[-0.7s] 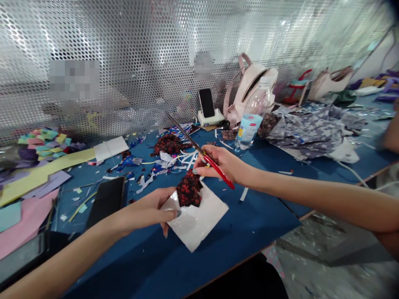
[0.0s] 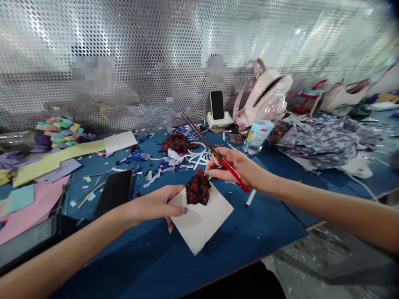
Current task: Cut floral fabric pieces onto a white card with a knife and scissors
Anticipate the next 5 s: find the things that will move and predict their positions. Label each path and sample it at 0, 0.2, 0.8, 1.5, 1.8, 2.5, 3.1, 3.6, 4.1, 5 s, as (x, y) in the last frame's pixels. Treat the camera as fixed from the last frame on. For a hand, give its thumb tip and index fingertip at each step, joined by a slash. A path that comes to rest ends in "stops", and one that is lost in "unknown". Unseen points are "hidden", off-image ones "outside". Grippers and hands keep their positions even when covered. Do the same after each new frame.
white card with floral fabric patch: (199, 213) (198, 216) (193, 232) (187, 232) (188, 226) (188, 223) (193, 209) (193, 208) (192, 209) (191, 213)
scissors with red and yellow handles: (216, 155) (219, 155) (224, 156) (211, 183) (210, 181) (208, 185) (222, 195) stops
left hand: (191, 214)/(194, 206) (187, 214)/(195, 202) (175, 225)/(195, 212) (171, 222)/(194, 207) (172, 216)/(192, 203) (174, 215)/(189, 204) (186, 208)/(192, 187) (184, 210)/(192, 187) (184, 208)/(191, 186) (183, 210)/(192, 194)
right hand: (207, 176)/(216, 167) (209, 175)/(218, 166) (214, 177)/(222, 170) (221, 192)/(214, 180) (222, 188)/(214, 175) (216, 192)/(210, 180) (209, 175)/(212, 175) (203, 176)/(204, 174) (210, 185)/(210, 171) (214, 180)/(212, 177)

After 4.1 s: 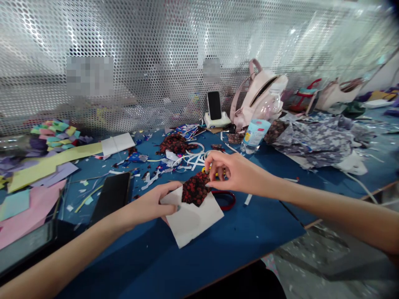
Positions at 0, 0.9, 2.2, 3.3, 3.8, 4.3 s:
white card with floral fabric patch: (191, 210) (190, 215) (186, 231) (189, 234) (187, 219) (187, 217)
scissors with red and yellow handles: (221, 197) (221, 197) (203, 188) (185, 143) (188, 148) (188, 148)
yellow utility knife: (205, 170) (205, 170) (205, 170) (205, 170) (205, 170) (217, 167)
left hand: (182, 210)/(189, 187) (181, 211)/(190, 195) (167, 221)/(190, 205) (178, 215)/(194, 206) (177, 203)/(178, 207) (172, 222)/(188, 207)
right hand: (207, 186)/(208, 172) (212, 181)/(210, 178) (214, 174)/(212, 169) (195, 133)/(195, 136) (211, 143)/(210, 141) (234, 172)/(230, 167)

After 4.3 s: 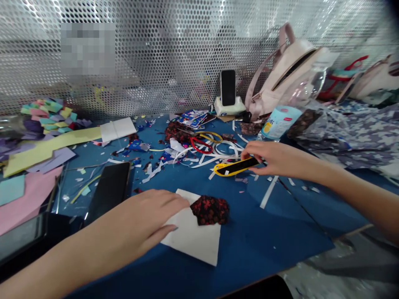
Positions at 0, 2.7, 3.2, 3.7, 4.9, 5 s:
white card with floral fabric patch: (194, 224) (205, 212) stops
right hand: (249, 169)/(244, 163) (230, 194)/(223, 183) (230, 194)/(221, 180) (226, 196)/(221, 185) (223, 196)/(218, 186) (223, 199)/(218, 188)

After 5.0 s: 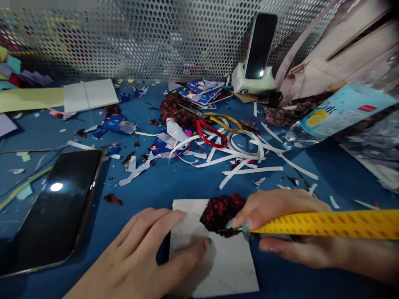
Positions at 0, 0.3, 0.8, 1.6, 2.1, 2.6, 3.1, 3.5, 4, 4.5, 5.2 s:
yellow utility knife: (327, 225) (327, 205) (324, 207) (326, 201) (325, 228) (324, 202) (323, 208) (327, 212) (321, 208) (332, 203) (330, 204)
left hand: (180, 273)/(203, 246) (190, 283)/(202, 246) (189, 286)/(204, 248) (188, 282)/(203, 245) (187, 278)/(204, 245) (189, 287)/(203, 247) (187, 284)/(203, 246) (188, 284)/(203, 246) (189, 286)/(204, 246) (188, 284)/(202, 247) (185, 285)/(201, 245)
right hand: (254, 248)/(249, 229) (273, 250)/(252, 221) (254, 246)/(247, 228) (268, 236)/(251, 218) (254, 251)/(249, 234) (264, 239)/(250, 218) (252, 242)/(247, 227) (267, 256)/(252, 219) (256, 242)/(246, 220) (273, 238)/(255, 223) (265, 237)/(255, 227)

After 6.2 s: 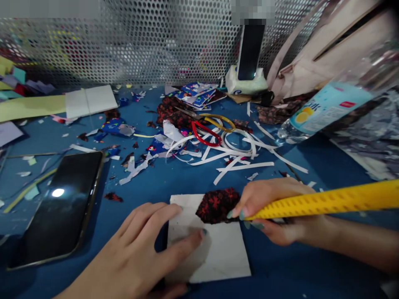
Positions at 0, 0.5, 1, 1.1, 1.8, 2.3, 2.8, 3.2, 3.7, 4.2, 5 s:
yellow utility knife: (324, 203) (318, 182) (329, 195) (330, 195) (326, 175) (334, 197) (332, 189) (332, 204) (324, 186) (338, 204) (339, 215)
left hand: (173, 267)/(199, 236) (169, 268)/(197, 236) (177, 269)/(198, 235) (177, 271)/(198, 236) (166, 264)/(198, 234) stops
right hand: (246, 223)/(244, 219) (256, 214)/(248, 204) (253, 218)/(254, 215) (252, 220)/(253, 215) (270, 200)/(259, 197) (252, 216)/(252, 215) (259, 218)/(250, 207) (247, 225)/(248, 221) (258, 221)/(249, 210) (259, 226)/(255, 221) (257, 220)/(261, 225)

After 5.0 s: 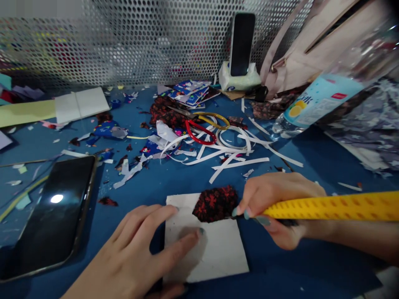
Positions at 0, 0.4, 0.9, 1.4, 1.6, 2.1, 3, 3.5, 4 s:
yellow utility knife: (330, 209) (332, 182) (320, 179) (311, 172) (311, 174) (313, 177) (329, 182) (315, 206) (321, 187)
left hand: (165, 266)/(194, 235) (162, 266)/(196, 236) (166, 266)/(195, 236) (165, 267)/(195, 235) (166, 268)/(196, 235) (167, 269)/(195, 236) (164, 262)/(196, 235) (162, 253)/(196, 236) (163, 259)/(193, 235)
right hand: (251, 218)/(255, 222) (255, 213)/(248, 206) (248, 211)/(244, 204) (255, 204)/(244, 200) (254, 206)/(242, 200) (246, 211)/(244, 206) (244, 209)/(248, 210) (243, 213)/(252, 218) (247, 212)/(251, 212)

